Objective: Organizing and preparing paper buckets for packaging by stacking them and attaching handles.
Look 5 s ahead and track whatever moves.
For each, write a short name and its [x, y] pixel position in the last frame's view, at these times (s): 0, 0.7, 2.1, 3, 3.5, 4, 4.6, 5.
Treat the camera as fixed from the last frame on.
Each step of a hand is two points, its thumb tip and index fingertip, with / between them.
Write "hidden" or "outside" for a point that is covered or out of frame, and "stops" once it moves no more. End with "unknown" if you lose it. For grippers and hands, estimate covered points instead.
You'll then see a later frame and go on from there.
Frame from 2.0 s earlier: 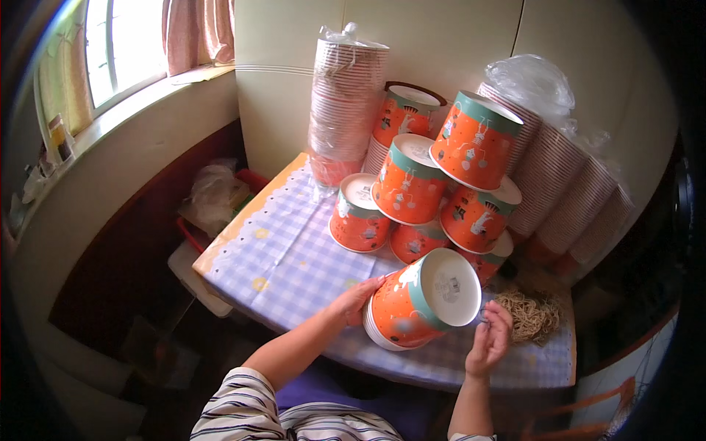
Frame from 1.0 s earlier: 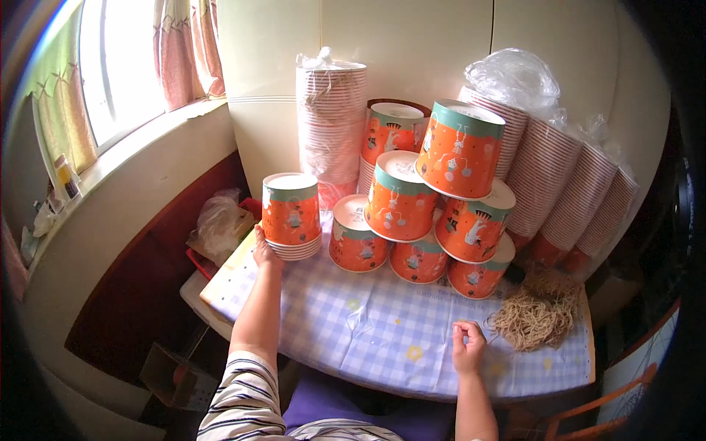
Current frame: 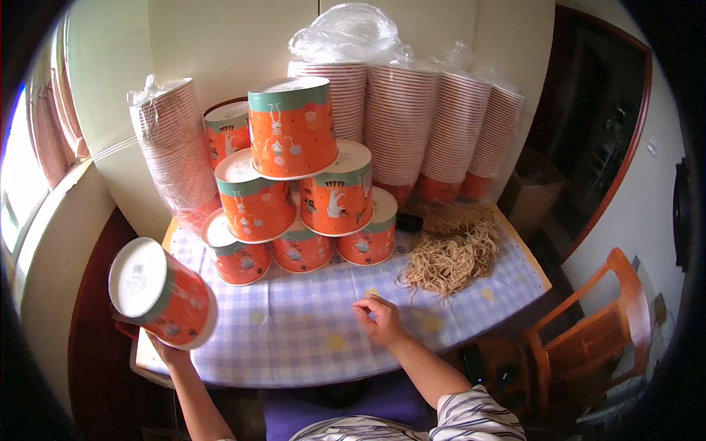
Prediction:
short nested stack of orange paper buckets: [162, 293] [328, 335] [519, 252] [475, 277] stops
orange paper bucket with teal band: [292, 128] [292, 128] [292, 128] [292, 128] [292, 128] [330, 88] [332, 298] [333, 296]
left hand: [144, 319]/[153, 298] [265, 334]/[284, 322] [364, 312]/[367, 304] [355, 302]/[356, 297] [356, 301]/[359, 296] [350, 295]/[353, 290] [266, 286]/[281, 273] [275, 289]/[284, 271]
right hand: [356, 308]/[356, 305] [359, 382]/[358, 335] [521, 240]/[530, 234] [406, 244]/[410, 232] [305, 110]/[310, 71] [399, 108]/[404, 96] [372, 297]/[364, 301] [356, 285]/[347, 287]

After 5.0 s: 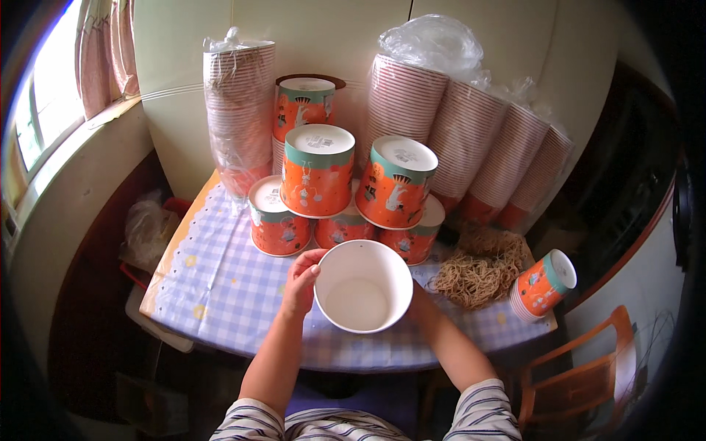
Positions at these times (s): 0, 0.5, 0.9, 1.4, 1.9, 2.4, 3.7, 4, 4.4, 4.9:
strand of tan twine: hidden hidden hidden [461, 291] [494, 216] [477, 237] [426, 290] hidden hidden hidden
left hand: [316, 267]/[325, 251] [300, 254]/[321, 259] [297, 254]/[318, 262] [300, 254]/[320, 262] [298, 254]/[317, 262] [299, 254]/[318, 263] [419, 328]/[418, 335] [412, 325]/[413, 330] [410, 319]/[413, 325] [415, 322]/[415, 320]
right hand: [388, 281]/[377, 281] [432, 274]/[426, 275] [449, 317]/[452, 311] [464, 291]/[464, 291] [521, 183]/[518, 184] [500, 213]/[500, 209] [432, 284]/[430, 281] [430, 293]/[421, 289] [415, 324]/[405, 310] [419, 320]/[419, 313]

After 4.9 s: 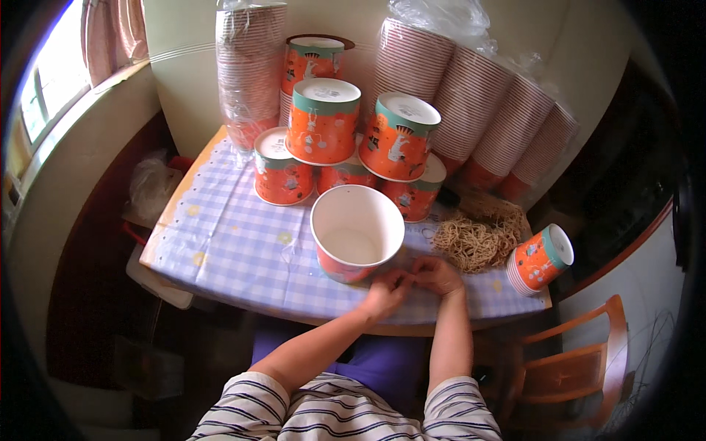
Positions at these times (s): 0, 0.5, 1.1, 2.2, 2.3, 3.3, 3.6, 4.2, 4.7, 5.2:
orange paper bucket with teal band: [356, 233] [356, 233] [356, 233] [356, 233] [356, 233] [356, 233] [356, 233] [356, 233] [356, 233] [384, 241]
left hand: [410, 278]/[410, 277] [411, 280]/[408, 280] [412, 279]/[410, 280] [410, 284]/[410, 286] [411, 284]/[411, 287] [412, 297]/[413, 296] [387, 354]/[407, 340] [441, 319]/[467, 285] [323, 196]/[321, 193] [345, 204]/[349, 212]
right hand: [414, 278]/[414, 271] [411, 276]/[412, 273] [412, 275]/[410, 272] [412, 279]/[413, 277] [414, 283]/[415, 279] [421, 276]/[419, 275] [418, 273]/[416, 272] [422, 268]/[421, 266] [423, 260]/[421, 258] [418, 229]/[420, 230]

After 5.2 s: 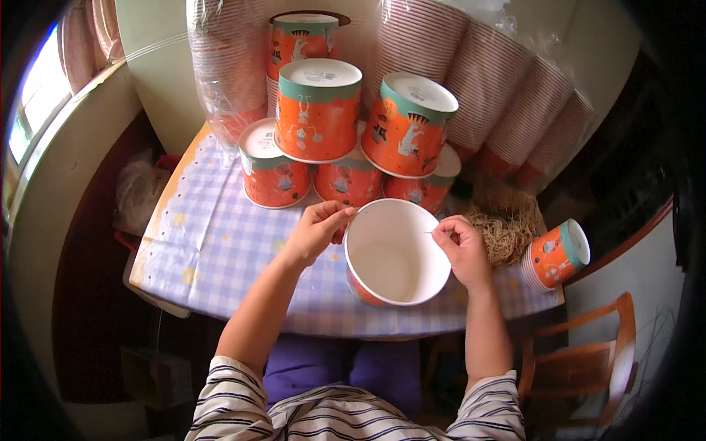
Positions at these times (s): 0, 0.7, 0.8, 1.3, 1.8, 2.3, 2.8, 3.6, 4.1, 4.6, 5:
strand of tan twine: [431, 233] [373, 218] [373, 217] [352, 220] [367, 211] [362, 213] [360, 218] [378, 220] [369, 215] stops
left hand: [350, 207]/[354, 216] [346, 215]/[354, 210] [343, 214]/[351, 209] [352, 225]/[354, 222] [362, 215]/[361, 213] [359, 222]/[358, 219] [358, 222]/[356, 218] [345, 204]/[349, 206] [348, 210]/[356, 208] unknown
right hand: [434, 233]/[436, 233] [380, 217]/[383, 215] [379, 217]/[381, 216] [361, 220]/[365, 217] [374, 216]/[376, 211] [369, 218]/[371, 214] [369, 223]/[371, 219] [390, 221]/[389, 220] [377, 217]/[379, 214] stops

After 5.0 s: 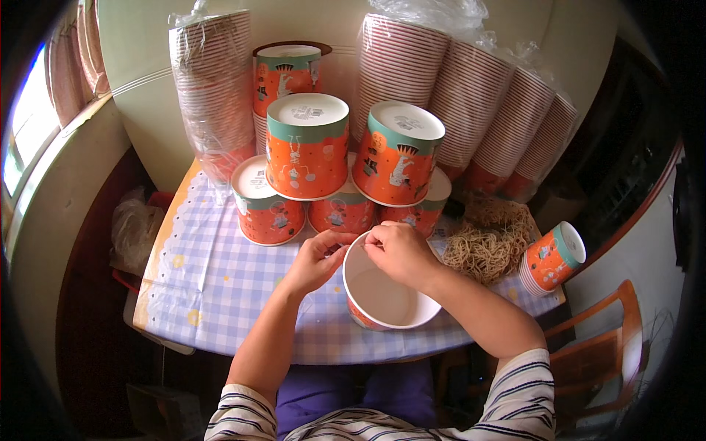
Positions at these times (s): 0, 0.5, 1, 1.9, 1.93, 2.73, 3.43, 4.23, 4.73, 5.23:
orange paper bucket with teal band: [390, 281] [390, 283] [392, 263] [372, 244] stops
strand of tan twine: [363, 245] [351, 255] [371, 275] [345, 293] [344, 293] [347, 293] [348, 295] [344, 290] [343, 289] [341, 284]
left hand: [348, 247]/[355, 238] [337, 254]/[343, 255] [330, 272]/[335, 277] [328, 302]/[336, 307] [329, 301]/[337, 306] [342, 307]/[341, 308] [338, 311]/[337, 297] [337, 299]/[340, 290] [339, 295]/[338, 293] [334, 294]/[336, 295]
right hand: [369, 245]/[372, 243] [356, 259]/[365, 248] [399, 307]/[400, 293] [345, 316]/[345, 310] [345, 315]/[345, 310] [349, 306]/[354, 301] [351, 306]/[356, 303] [345, 309]/[349, 306] [350, 296]/[352, 292] [345, 291]/[346, 283]

